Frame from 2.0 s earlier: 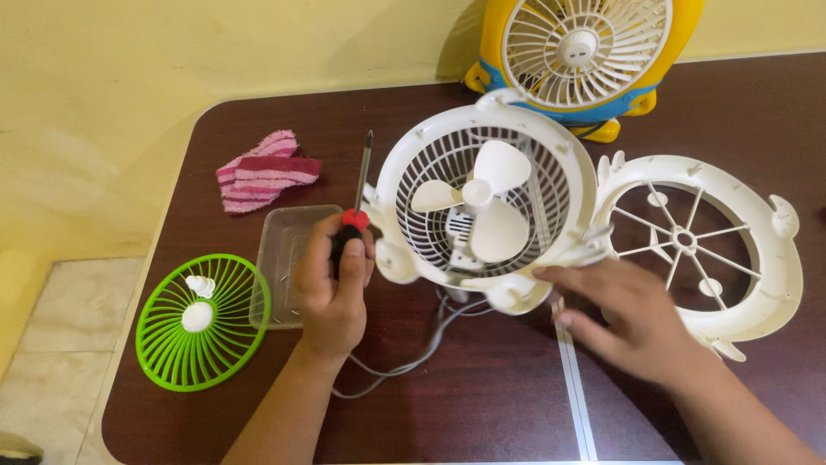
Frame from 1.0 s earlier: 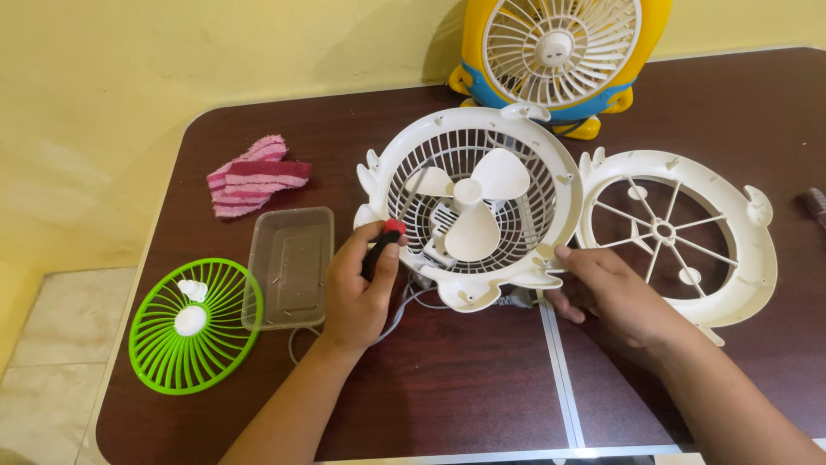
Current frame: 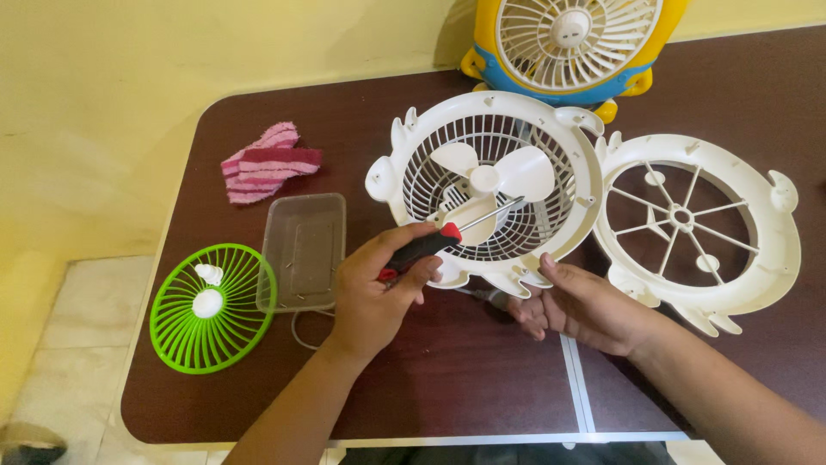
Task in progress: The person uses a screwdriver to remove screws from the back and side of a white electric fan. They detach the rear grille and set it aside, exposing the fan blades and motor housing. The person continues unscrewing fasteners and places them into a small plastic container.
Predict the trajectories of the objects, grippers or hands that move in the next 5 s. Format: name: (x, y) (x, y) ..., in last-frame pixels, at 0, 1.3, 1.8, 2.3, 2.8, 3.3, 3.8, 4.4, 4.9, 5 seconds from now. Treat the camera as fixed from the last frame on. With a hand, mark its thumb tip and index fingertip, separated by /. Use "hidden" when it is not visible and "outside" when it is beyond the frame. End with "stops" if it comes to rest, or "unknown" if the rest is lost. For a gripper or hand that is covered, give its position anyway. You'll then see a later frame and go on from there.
red and black screwdriver: (448, 235) (463, 278) (464, 277) (465, 279) (464, 281) (463, 280) stops
left hand: (439, 263)/(433, 229) (452, 288)/(448, 264) (454, 287)/(449, 266) (454, 290)/(451, 267) (454, 294)/(450, 270) (453, 295)/(451, 269) (451, 284)/(447, 264) (446, 286)/(442, 266) stops
right hand: (546, 253)/(519, 296) (559, 249)/(506, 280) (557, 250)/(506, 281) (546, 251)/(510, 285) (541, 254)/(512, 286) (539, 252)/(511, 283) stops

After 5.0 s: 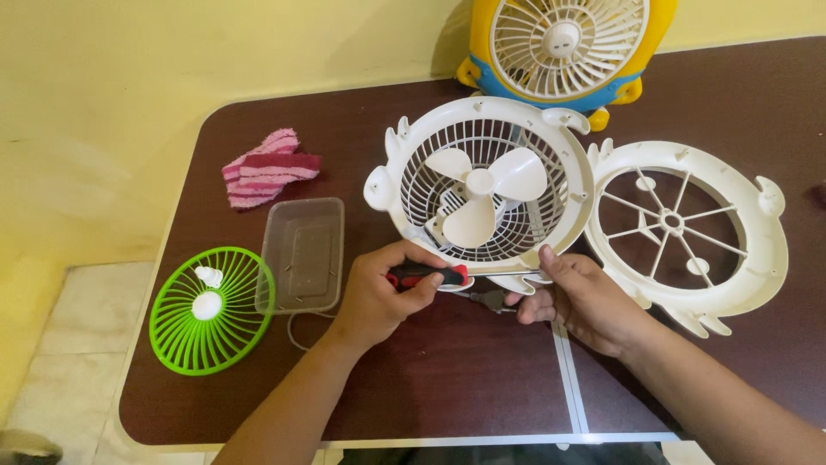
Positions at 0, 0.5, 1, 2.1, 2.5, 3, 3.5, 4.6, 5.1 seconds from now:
red and black screwdriver: (457, 275) (455, 270) (454, 271) (384, 344) (395, 338) (363, 357) (351, 368) (380, 355) (428, 332)
left hand: (443, 280)/(441, 267) (439, 277)/(438, 261) (440, 279)/(438, 262) (369, 362)/(384, 339) (385, 373)/(383, 331) (344, 371)/(330, 348) (298, 359)/(292, 352) (347, 358)/(340, 342) (389, 356)/(376, 348)
right hand: (551, 246)/(514, 279) (556, 244)/(517, 280) (556, 238)/(522, 280) (530, 336)/(525, 350) (464, 353)/(461, 341) (370, 351)/(361, 334) (343, 315)/(336, 302) (399, 380)/(383, 348) (446, 360)/(422, 331)

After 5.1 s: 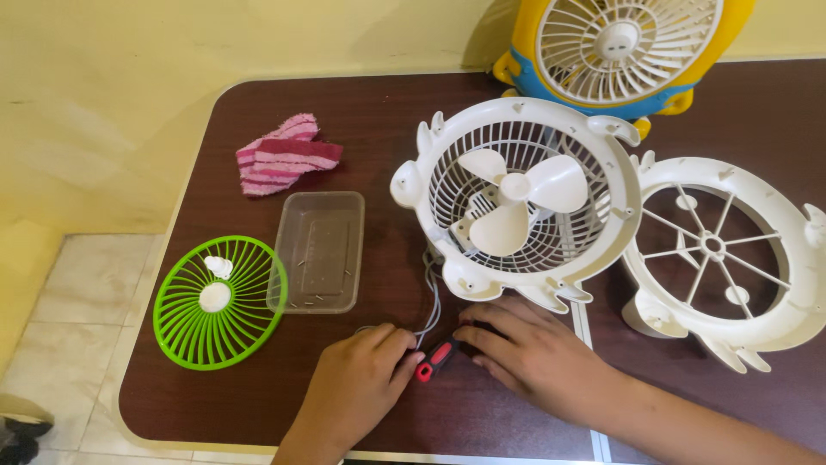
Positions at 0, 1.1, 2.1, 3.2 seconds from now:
white fan body with blades: (519, 195) (517, 199) (508, 170) (481, 104)
left hand: (420, 359)/(407, 349) (410, 172)/(391, 163) (420, 143)/(404, 136) (391, 146)/(373, 129)
right hand: (482, 367)/(459, 335) (621, 254)/(626, 235) (606, 182)/(593, 156) (577, 104)/(581, 85)

